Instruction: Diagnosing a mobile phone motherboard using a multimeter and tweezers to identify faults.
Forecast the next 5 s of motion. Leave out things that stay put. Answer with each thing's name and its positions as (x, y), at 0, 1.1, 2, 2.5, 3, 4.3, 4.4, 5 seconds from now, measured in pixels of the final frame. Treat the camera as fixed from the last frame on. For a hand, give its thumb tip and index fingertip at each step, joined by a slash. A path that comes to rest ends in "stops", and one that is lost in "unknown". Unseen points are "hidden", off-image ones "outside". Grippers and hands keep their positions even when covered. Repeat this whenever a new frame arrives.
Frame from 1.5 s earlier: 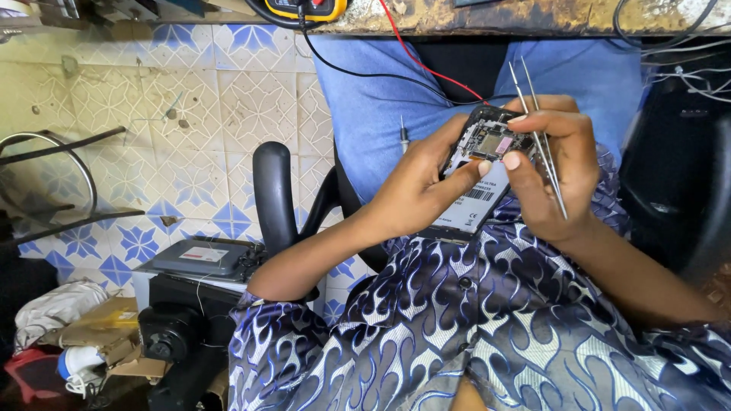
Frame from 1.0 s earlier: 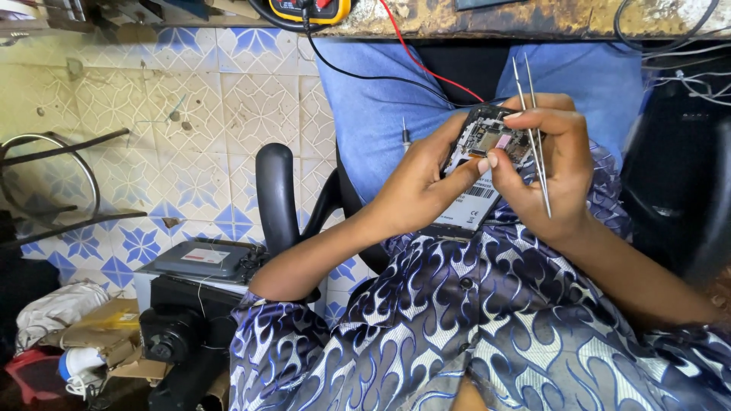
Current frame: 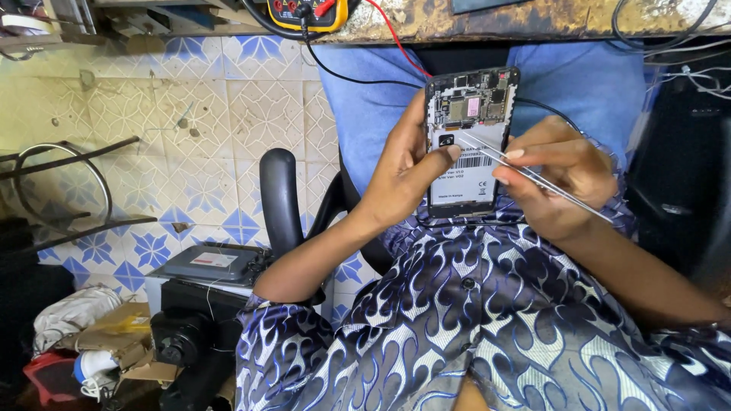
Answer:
metal tweezers: (535, 177) (554, 138) (556, 138) (550, 142) (553, 137) (562, 119) (560, 122) (544, 138)
left hand: (461, 146)/(462, 88) (461, 143)/(472, 98) (459, 133)/(475, 101) (457, 134)/(474, 98) (457, 140)/(473, 94) (467, 139)/(483, 101) (462, 138)/(477, 96) (452, 140)/(467, 89)
right hand: (494, 171)/(518, 157) (511, 129)/(533, 122) (507, 136)/(524, 123) (515, 155)/(522, 131) (521, 146)/(525, 131) (520, 125)/(526, 124) (517, 131)/(522, 122) (516, 146)/(508, 127)

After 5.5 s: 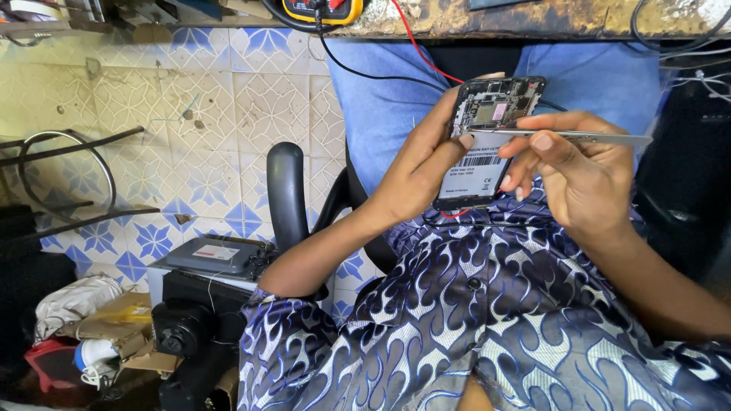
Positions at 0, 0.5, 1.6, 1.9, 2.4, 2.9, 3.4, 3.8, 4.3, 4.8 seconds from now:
metal tweezers: (560, 135) (561, 130) (574, 122) (573, 119) (574, 120) (575, 119) (590, 114) (591, 166) (555, 174) (545, 174)
left hand: (469, 138)/(486, 88) (474, 141)/(493, 85) (480, 141)/(499, 97) (480, 143)/(498, 100) (479, 145)/(499, 100) (486, 144)/(500, 100) (489, 139)/(500, 97) (473, 133)/(477, 79) (469, 137)/(481, 94) (467, 138)/(482, 95)
right hand: (539, 136)/(520, 126) (543, 128)/(522, 125) (539, 125)/(526, 125) (538, 122)/(526, 123) (537, 123)/(527, 124) (540, 122)/(530, 123) (560, 114)/(550, 121) (547, 165)/(558, 141) (520, 168)/(545, 155) (510, 169)/(533, 153)

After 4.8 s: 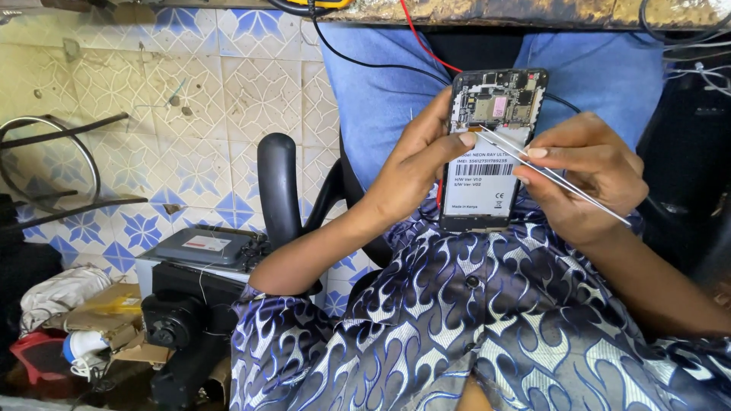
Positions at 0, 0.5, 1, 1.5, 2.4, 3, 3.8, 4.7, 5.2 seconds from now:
right hand: (516, 168)/(541, 153) (510, 169)/(536, 152) (507, 168)/(531, 154) (509, 167)/(530, 153) (509, 168)/(526, 153) (510, 166)/(528, 156) stops

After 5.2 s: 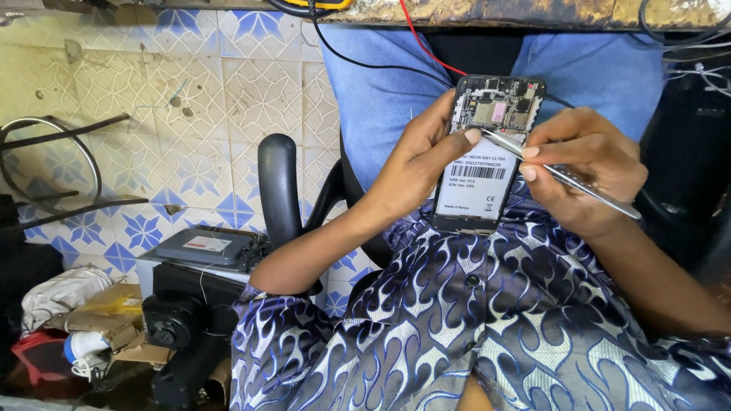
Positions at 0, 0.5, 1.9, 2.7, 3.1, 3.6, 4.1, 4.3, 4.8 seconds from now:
left hand: (478, 131)/(493, 102) (478, 130)/(494, 101) (475, 133)/(495, 109) (479, 133)/(496, 99) (484, 135)/(492, 82) (485, 132)/(493, 91) (488, 136)/(498, 85) stops
right hand: (525, 165)/(533, 154) (524, 163)/(532, 155) (515, 166)/(524, 155) (523, 164)/(531, 153) (526, 164)/(535, 154) (527, 166)/(536, 155) (539, 162)/(551, 153) stops

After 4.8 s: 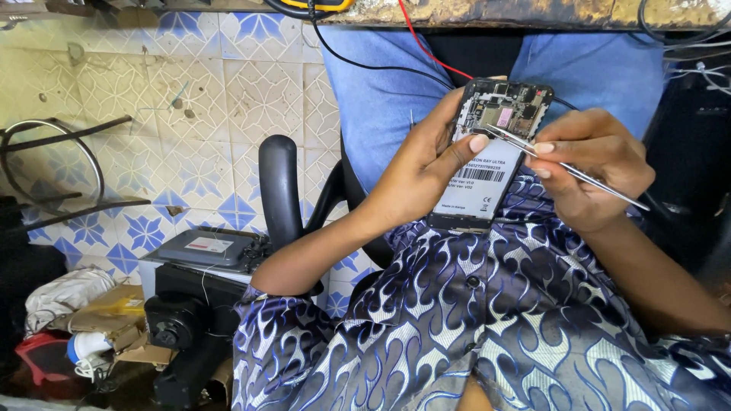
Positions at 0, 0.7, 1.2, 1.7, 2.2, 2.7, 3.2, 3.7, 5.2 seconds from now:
left hand: (485, 137)/(494, 84) (487, 138)/(494, 86) (487, 138)/(494, 86) (487, 140)/(499, 87) (487, 139)/(495, 87) (489, 140)/(495, 93) (489, 139)/(499, 101) stops
right hand: (535, 161)/(548, 152) (532, 159)/(546, 150) (547, 163)/(552, 154) (543, 167)/(549, 158) (533, 165)/(541, 155) (534, 164)/(539, 156) (544, 159)/(547, 152) (542, 162)/(548, 153) (553, 159)/(550, 153)

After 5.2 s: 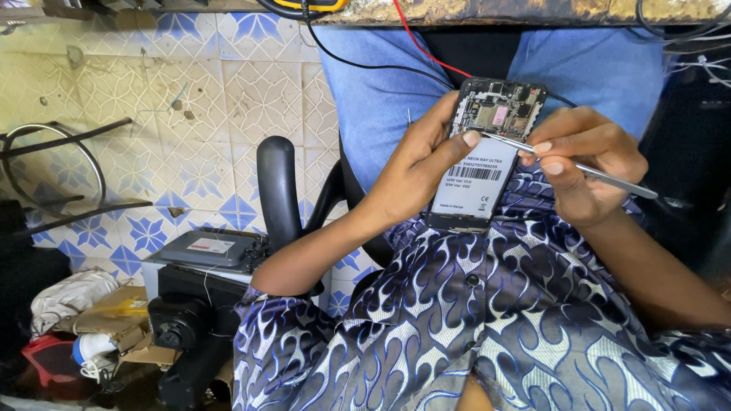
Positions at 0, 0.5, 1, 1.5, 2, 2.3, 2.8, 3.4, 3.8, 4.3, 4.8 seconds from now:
metal tweezers: (565, 163) (565, 162) (566, 163) (557, 111) (552, 123) (558, 119) (561, 121) (569, 120) stops
left hand: (478, 132)/(496, 99) (484, 137)/(494, 99) (485, 137)/(495, 99) (489, 142)/(500, 102) (490, 141)/(501, 101) (492, 140)/(502, 105) (488, 140)/(498, 104) (492, 141)/(501, 112) (485, 139)/(502, 105) (483, 136)/(497, 105) (488, 139)/(500, 100)
right hand: (549, 157)/(546, 151) (547, 157)/(545, 151) (546, 159)/(546, 151) (543, 126)/(531, 85) (534, 125)/(523, 106) (539, 125)/(530, 100) (537, 122)/(532, 103) (541, 123)/(543, 104) (542, 119)/(543, 101) (535, 122)/(539, 104) (543, 116)/(544, 101)

